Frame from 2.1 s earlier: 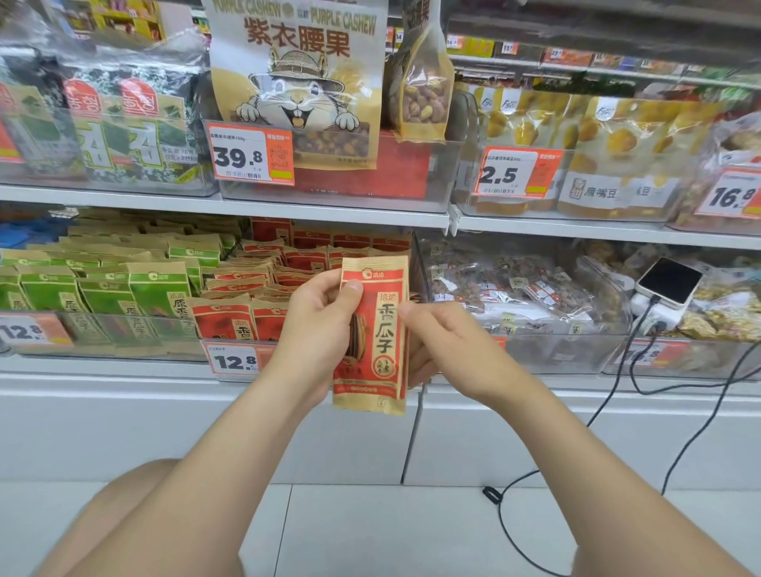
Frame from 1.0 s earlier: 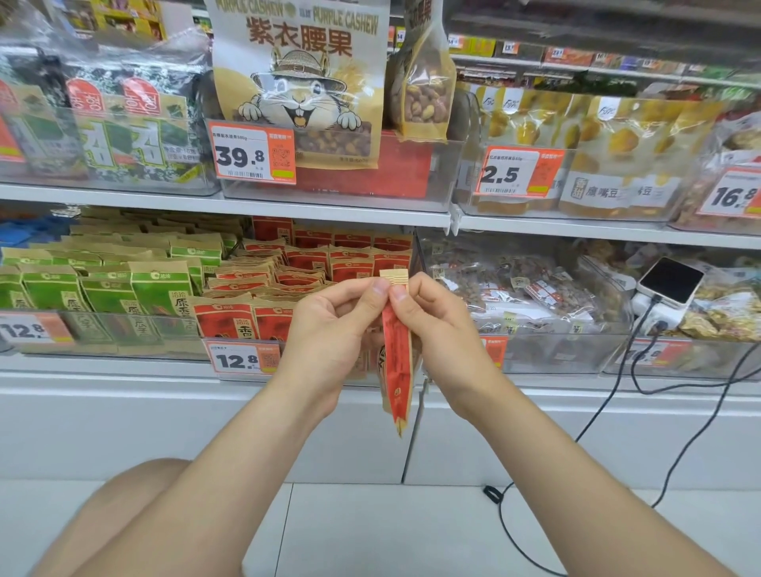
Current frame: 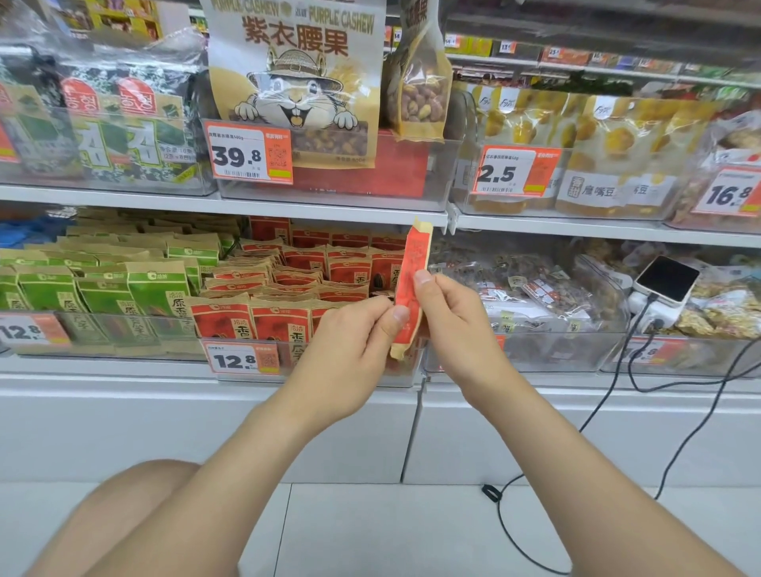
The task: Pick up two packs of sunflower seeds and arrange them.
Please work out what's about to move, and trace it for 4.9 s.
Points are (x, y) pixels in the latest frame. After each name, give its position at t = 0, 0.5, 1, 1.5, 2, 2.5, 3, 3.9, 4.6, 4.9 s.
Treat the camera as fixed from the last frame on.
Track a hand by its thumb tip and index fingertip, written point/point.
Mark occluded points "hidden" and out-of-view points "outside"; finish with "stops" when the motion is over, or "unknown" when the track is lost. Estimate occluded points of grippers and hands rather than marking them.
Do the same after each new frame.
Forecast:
red and tan sunflower seed packs: (410, 289) (412, 276) (401, 278) (383, 294) (379, 339) (374, 327) (412, 302) (405, 299) (366, 343) (385, 344)
left hand: (400, 306)/(389, 346) (388, 293)/(380, 332) (386, 283)/(389, 324) (355, 284)/(382, 286) (357, 274)/(385, 294) (344, 269)/(372, 290) (414, 366)/(399, 311) (334, 287)/(365, 298) (331, 280)/(339, 283) (363, 288)/(372, 287)
right hand: (412, 271)/(410, 314) (395, 329)/(404, 347) (392, 323)/(404, 339) (385, 322)/(402, 332) (405, 305)/(406, 325) (390, 321)/(387, 328) (441, 293)/(422, 306) (461, 282)/(448, 284) (408, 297)/(392, 319) (408, 278)/(404, 319)

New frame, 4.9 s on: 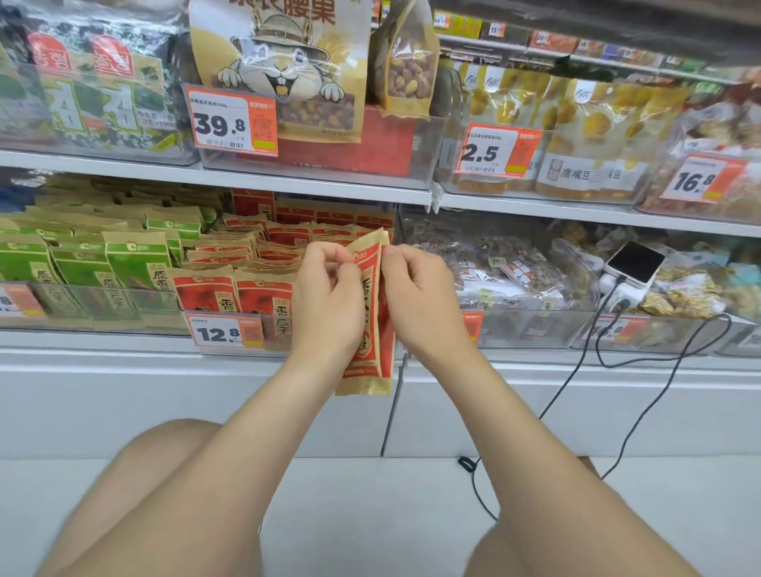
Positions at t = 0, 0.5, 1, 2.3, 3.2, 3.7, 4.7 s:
red and tan sunflower seed packs: (369, 314) (389, 316) (408, 282) (405, 255) (357, 316) (373, 327) (375, 326)
left hand: (348, 259)/(357, 259) (385, 256)/(397, 285) (412, 259)/(390, 305) (398, 259)/(393, 313) (349, 245)/(358, 263) (369, 250)/(383, 270) (357, 247)/(360, 246)
right hand: (392, 251)/(387, 290) (404, 258)/(406, 309) (419, 267)/(412, 309) (411, 278)/(414, 305) (388, 300)/(398, 335) (408, 281)/(400, 302) (421, 256)/(374, 296)

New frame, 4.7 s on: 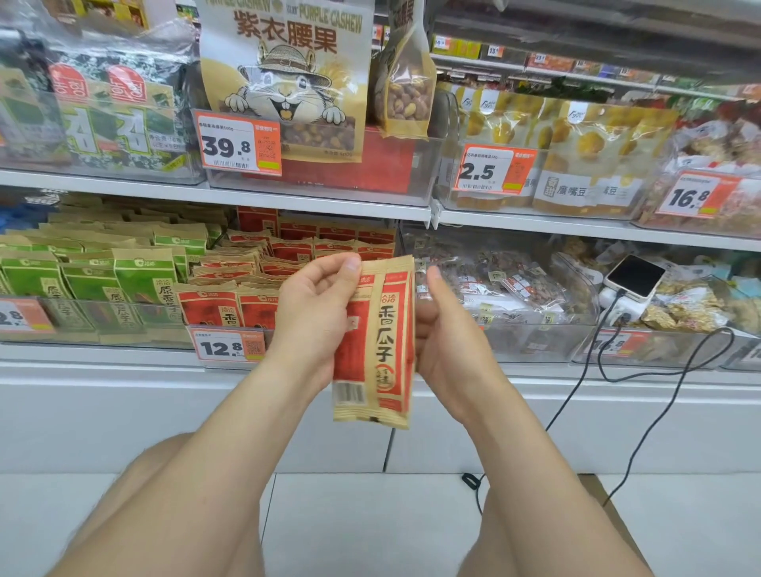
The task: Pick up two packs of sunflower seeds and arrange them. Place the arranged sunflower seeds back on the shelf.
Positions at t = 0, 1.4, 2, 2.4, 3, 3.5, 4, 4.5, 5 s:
red and tan sunflower seed packs: (375, 340) (383, 353) (382, 299) (403, 237) (383, 246) (372, 272) stops
left hand: (357, 263)/(360, 262) (398, 298)/(396, 299) (382, 283)/(402, 268) (343, 246)/(358, 239) (367, 269)/(350, 295) (368, 279)/(349, 293) (393, 285)/(347, 285) (379, 310)/(364, 296) (379, 307)/(366, 282)
right hand: (419, 272)/(373, 312) (419, 294)/(396, 315) (402, 301)/(445, 245) (424, 241)/(440, 226) (411, 254)/(410, 243) (388, 275)/(382, 270) (385, 281)/(376, 267) (391, 271)/(381, 266) (381, 280)/(378, 275)

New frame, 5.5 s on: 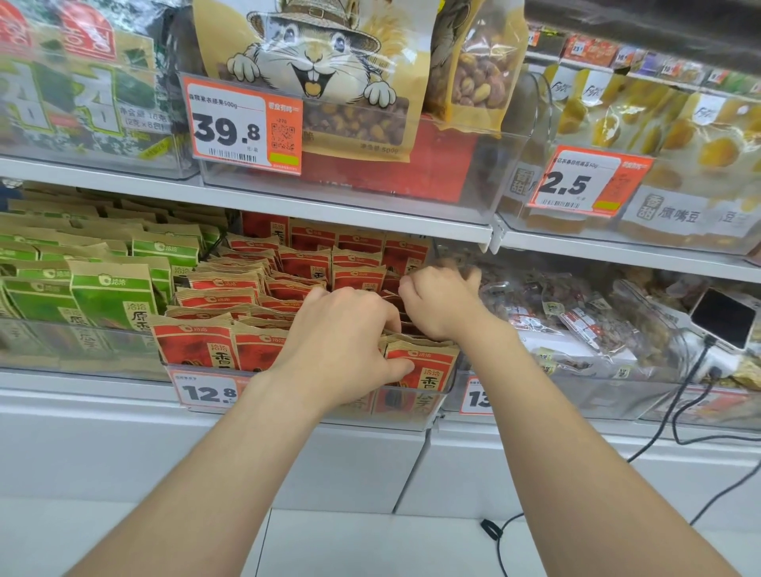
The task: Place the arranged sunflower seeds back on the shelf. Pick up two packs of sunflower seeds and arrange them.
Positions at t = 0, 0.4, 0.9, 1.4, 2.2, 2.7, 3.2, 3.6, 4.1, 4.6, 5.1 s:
red and tan sunflower seed packs: (398, 293) (411, 284) (478, 337) (462, 445) outside (458, 521) (443, 441) (462, 435) (463, 442) (405, 477) (460, 513)
left hand: (419, 352)/(399, 321) (416, 360)/(401, 315) (386, 260)/(383, 252) (406, 324)/(415, 319) (465, 397)/(455, 418) (434, 377)/(431, 432) (422, 369)/(395, 436) (449, 398)/(425, 444) (428, 402)/(424, 435) (378, 367)/(357, 341) (392, 382)/(431, 390)
right hand: (414, 281)/(421, 311) (461, 288)/(436, 284) (508, 227)/(543, 196) (499, 322)/(452, 344) (474, 403)/(443, 435) (452, 411)/(454, 473) (431, 424)/(433, 453) (459, 411)/(447, 453) (447, 419)/(453, 465) (410, 442)/(419, 448) (478, 400)/(449, 392)

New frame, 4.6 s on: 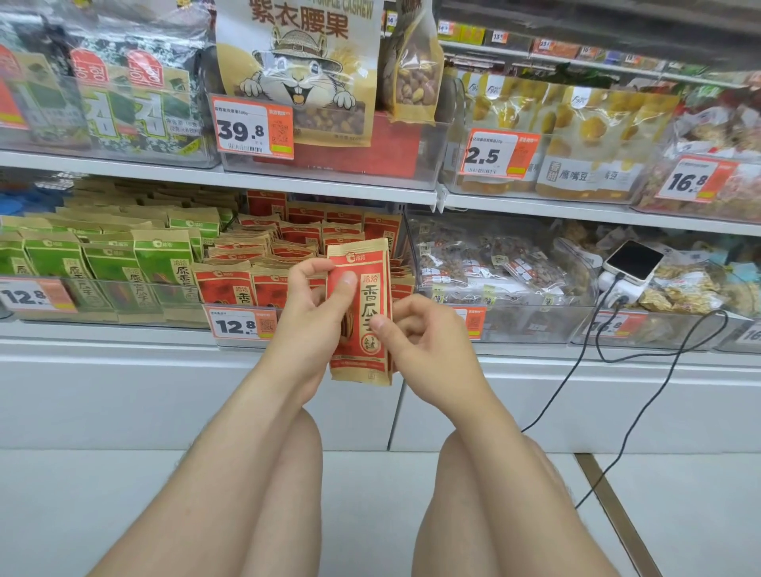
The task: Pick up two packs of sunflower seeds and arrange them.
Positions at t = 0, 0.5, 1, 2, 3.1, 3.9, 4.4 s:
red and tan sunflower seed packs: (360, 312) (391, 328) (376, 360) (410, 342) (407, 342) (409, 291) (399, 279)
left hand: (350, 275)/(337, 265) (359, 284)/(385, 290) (355, 279)/(378, 298) (376, 278)/(399, 284) (389, 298)/(396, 287) (388, 291)/(391, 290) (373, 285)/(378, 281)
right hand: (371, 316)/(378, 323) (416, 294)/(397, 290) (407, 287)/(391, 306) (426, 296)/(424, 294) (398, 287)/(397, 296) (402, 288)/(413, 309) (378, 310)/(406, 305)

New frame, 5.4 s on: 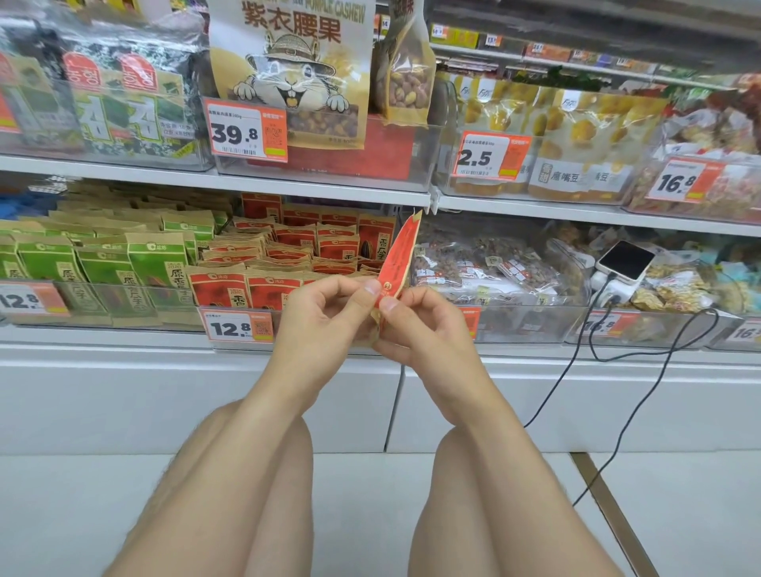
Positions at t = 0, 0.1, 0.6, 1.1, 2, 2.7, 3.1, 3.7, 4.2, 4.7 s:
red and tan sunflower seed packs: (396, 269) (400, 264) (400, 265) (358, 284) (355, 319) (376, 353) (388, 355) (388, 338) (392, 325) (389, 315)
left hand: (375, 288)/(380, 306) (385, 287)/(383, 313) (363, 287)/(384, 297) (375, 297)/(331, 263) (325, 268)/(355, 278) (391, 295)/(364, 295) (394, 304)/(378, 308) (379, 292)/(373, 299) (383, 306)/(376, 328) (379, 298)/(370, 312)
right hand: (385, 303)/(394, 314) (393, 296)/(385, 311) (396, 297)/(377, 309) (381, 298)/(369, 335) (382, 327)/(375, 331) (401, 301)/(386, 315) (414, 307)/(412, 334) (403, 303)/(390, 314) (408, 292)/(397, 298) (400, 300)/(396, 306)

